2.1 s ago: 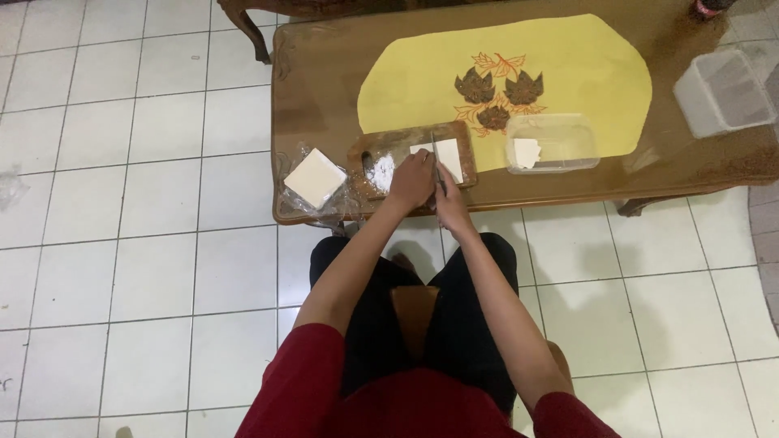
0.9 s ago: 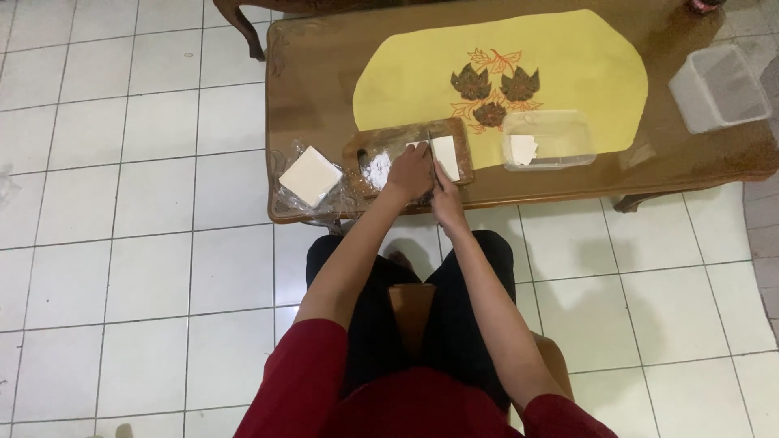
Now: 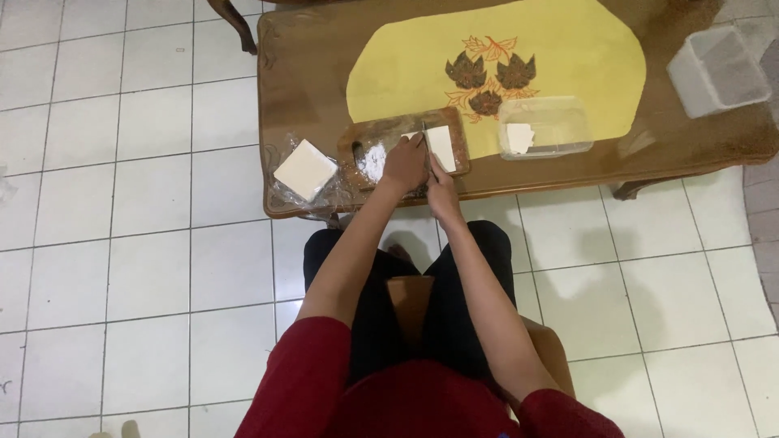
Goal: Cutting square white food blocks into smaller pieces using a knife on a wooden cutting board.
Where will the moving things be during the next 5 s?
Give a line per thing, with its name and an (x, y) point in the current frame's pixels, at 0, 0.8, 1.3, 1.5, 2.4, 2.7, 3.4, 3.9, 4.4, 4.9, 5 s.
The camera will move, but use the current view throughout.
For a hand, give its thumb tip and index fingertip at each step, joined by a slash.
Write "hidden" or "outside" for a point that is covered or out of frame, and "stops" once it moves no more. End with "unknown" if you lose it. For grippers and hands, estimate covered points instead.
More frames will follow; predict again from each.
right hand: (433, 171)/(430, 150) (433, 181)/(430, 150) (431, 176)/(429, 156) (432, 177)/(430, 159) (429, 170)/(428, 152) (433, 186)/(432, 168) (432, 188)/(431, 168) (433, 183)/(433, 165) (431, 187)/(431, 168) stops

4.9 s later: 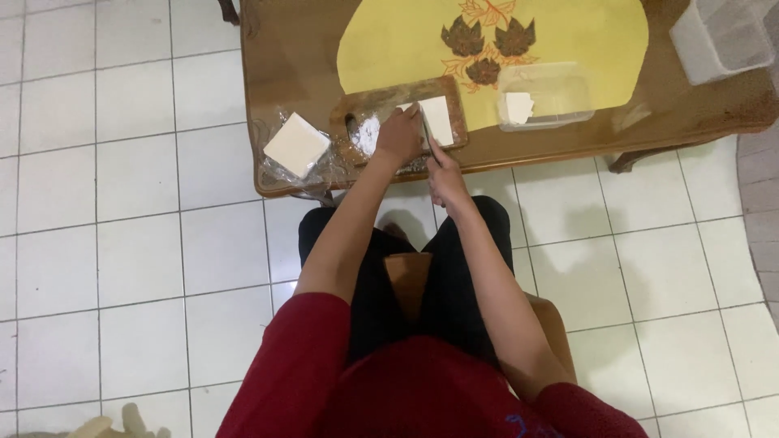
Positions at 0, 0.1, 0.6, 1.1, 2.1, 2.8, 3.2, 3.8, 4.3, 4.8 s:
kitchen knife: (428, 142) (428, 144) (428, 145) (429, 151) (428, 158) (428, 142) (429, 156) (426, 146) (427, 155) (426, 158)
right hand: (432, 159)/(429, 139) (432, 164)/(430, 145) (429, 163)/(429, 145) (430, 171)/(430, 151) (431, 182)/(430, 160) (430, 161)/(430, 142) (429, 180)/(428, 159) (428, 164)/(427, 144) (431, 182)/(431, 161) (430, 184)/(429, 162)

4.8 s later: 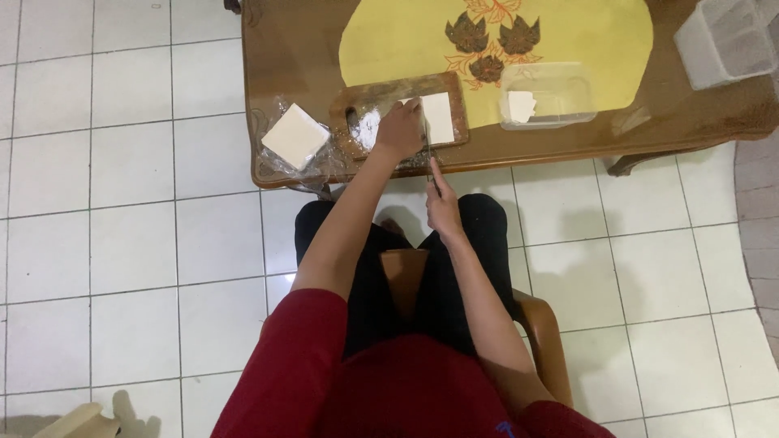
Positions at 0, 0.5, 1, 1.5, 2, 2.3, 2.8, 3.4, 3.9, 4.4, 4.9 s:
kitchen knife: (430, 157) (429, 148) (430, 161) (434, 187) (483, 205) (500, 209) stops
stack of white food slices: (426, 120) (426, 119) (427, 120) (427, 120) (426, 122) (429, 122) (429, 122) (436, 120) (438, 121) (438, 121) (442, 128)
left hand: (421, 136)/(418, 109) (420, 140)/(417, 112) (424, 139)/(417, 111) (421, 133)/(418, 110) (426, 149)/(427, 112) (398, 99)/(405, 85) (403, 121)/(403, 97) (429, 102)/(429, 97) (428, 97)/(426, 94) (429, 102)/(428, 93) (430, 121)/(427, 96)
right hand: (433, 183)/(432, 160) (429, 170)/(430, 149) (432, 188)/(432, 165) (437, 212)/(438, 189) (484, 232)/(486, 209) (497, 236)/(504, 212) stops

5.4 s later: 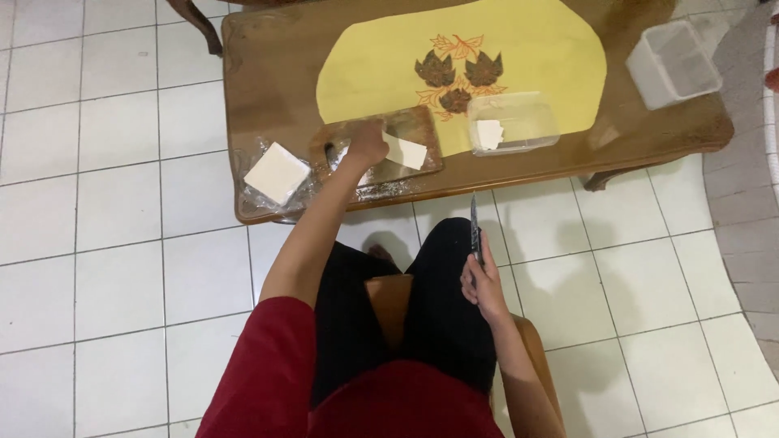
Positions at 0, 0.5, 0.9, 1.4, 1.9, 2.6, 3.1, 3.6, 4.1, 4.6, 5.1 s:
kitchen knife: (475, 230) (467, 229) (436, 175) (427, 173) (407, 170) stops
left hand: (381, 144)/(381, 124) (388, 169)/(381, 136) (381, 172)/(378, 144) (380, 169)/(377, 146) (380, 168)/(378, 146) (382, 168)/(380, 148) (385, 168)/(382, 146) (386, 169)/(382, 144) (389, 171)/(391, 159) (389, 169)/(393, 160) (388, 164)/(392, 158)
right hand: (471, 257)/(482, 233) (464, 255)/(478, 231) (435, 197)/(444, 174) (429, 196)/(429, 175) (411, 194)/(411, 173) (403, 194)/(404, 171) (402, 193)/(404, 172) (401, 192)/(404, 169) (400, 192)/(403, 169) (398, 196)/(401, 172) (404, 190)/(408, 181)

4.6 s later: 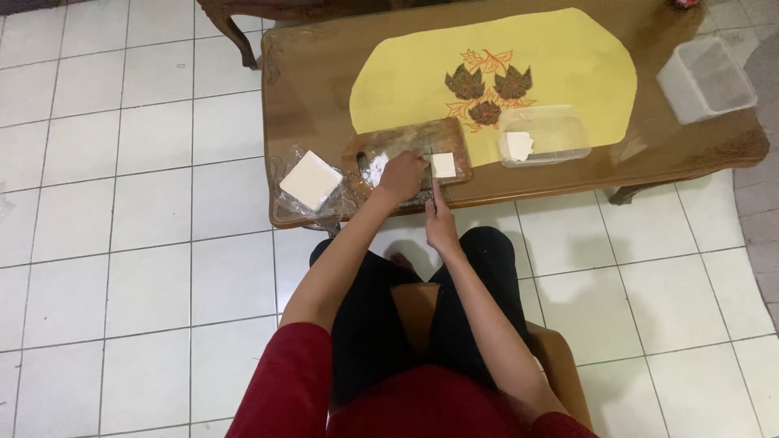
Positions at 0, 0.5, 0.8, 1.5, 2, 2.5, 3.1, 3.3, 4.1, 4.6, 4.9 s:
right hand: (431, 203)/(434, 180) (434, 198)/(437, 190) (433, 197)/(430, 203) (434, 197)/(429, 211) (433, 198)/(432, 206) (433, 196)/(438, 200) (436, 187)/(429, 200) (434, 200)/(439, 207) (437, 201)/(433, 212) (438, 211)/(434, 221) (436, 199)/(433, 210)

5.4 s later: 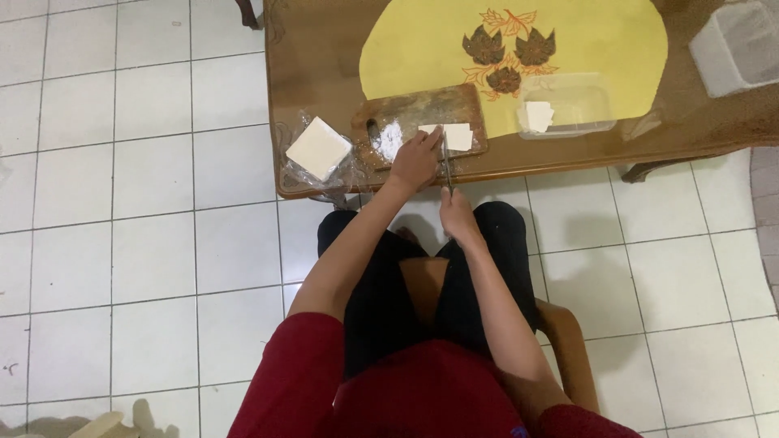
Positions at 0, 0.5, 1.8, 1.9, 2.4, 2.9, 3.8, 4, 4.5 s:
kitchen knife: (447, 168) (451, 183) (512, 201) stops
stack of white food slices: (447, 137) (446, 137) (452, 137) (453, 138) (455, 141) (492, 106) (546, 98) (566, 87) (547, 109)
left hand: (437, 162)/(439, 138) (436, 157)/(439, 143) (454, 140)/(456, 118) (456, 141)/(456, 114) (461, 153)/(463, 120) (498, 96)/(498, 84) (550, 87)/(557, 80) (566, 82)/(572, 66) (507, 62)/(512, 50)
right hand: (448, 188)/(444, 198) (455, 205)/(445, 218) (512, 217)/(503, 230) stops

